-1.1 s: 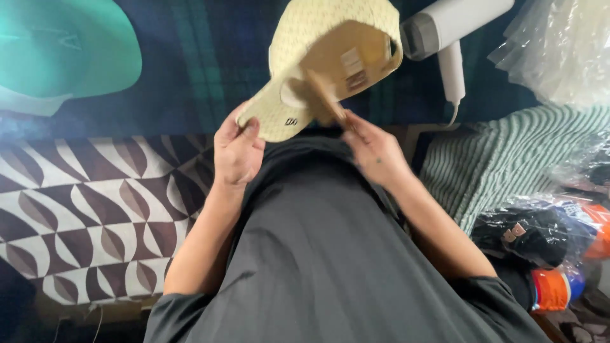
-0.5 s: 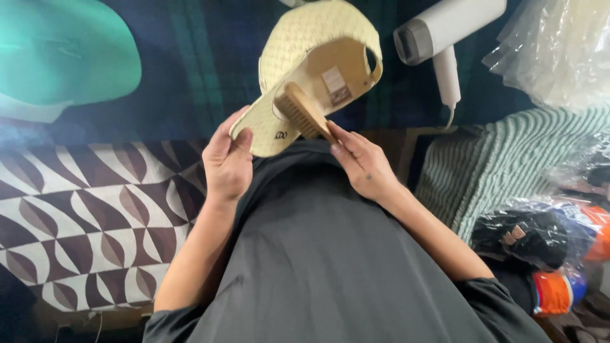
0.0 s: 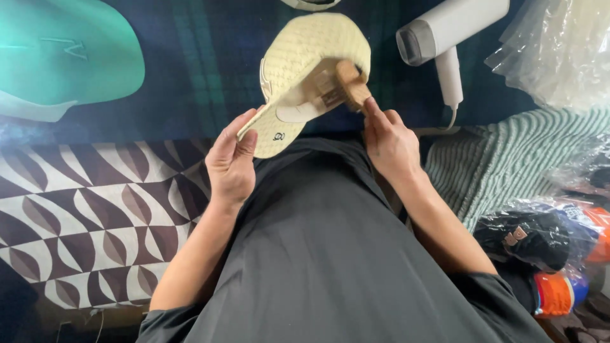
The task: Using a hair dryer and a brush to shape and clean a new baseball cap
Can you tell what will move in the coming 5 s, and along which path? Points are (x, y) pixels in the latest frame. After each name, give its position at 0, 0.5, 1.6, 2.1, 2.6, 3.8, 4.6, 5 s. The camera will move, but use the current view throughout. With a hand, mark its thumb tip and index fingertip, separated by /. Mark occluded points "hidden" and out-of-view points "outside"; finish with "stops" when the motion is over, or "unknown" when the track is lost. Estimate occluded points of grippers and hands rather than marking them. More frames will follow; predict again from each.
pale yellow baseball cap: (307, 76) (311, 69) (298, 107) (306, 85) (278, 68) (303, 68) (358, 55) (353, 65)
wooden brush: (355, 88) (307, 106) (403, 50) (413, 34) (420, 74) (461, 104) (487, 33) (491, 59)
left hand: (254, 133)/(249, 115) (253, 128)/(248, 108) (235, 75)/(236, 44) (224, 104)/(221, 90) (204, 103)/(194, 98) (260, 112)/(256, 104) (307, 82)/(282, 39) (309, 92)/(315, 92)
right hand: (367, 122)/(368, 99) (339, 140)/(326, 120) (378, 95)/(407, 77) (379, 75)/(415, 64) (356, 136)/(384, 120) (358, 98)/(378, 92) (399, 56)/(438, 60) (445, 94)/(425, 131)

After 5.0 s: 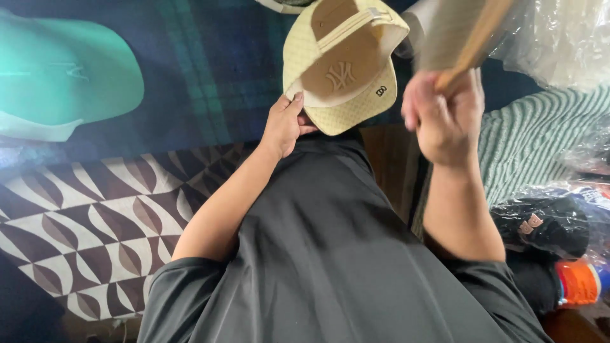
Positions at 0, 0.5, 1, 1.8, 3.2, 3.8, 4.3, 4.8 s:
pale yellow baseball cap: (341, 63) (322, 65) (314, 71) (307, 70) (302, 106) (302, 69) (297, 79) (289, 87)
wooden brush: (467, 40) (379, 76) (359, 80) (326, 142) (317, 111) (284, 119) (273, 161) (363, 139)
left hand: (301, 93)/(307, 93) (284, 97)/(289, 91) (288, 104)/(270, 81) (291, 82)/(291, 86) (284, 79)/(251, 94) (257, 102)/(231, 72) (272, 98)/(257, 72) (288, 173)/(296, 132)
right hand: (424, 80)/(411, 120) (387, 110)/(395, 96) (366, 111)/(374, 100) (351, 162)/(350, 148) (340, 132)/(346, 121) (314, 137)/(316, 127) (305, 151)/(304, 145) (360, 150)/(366, 133)

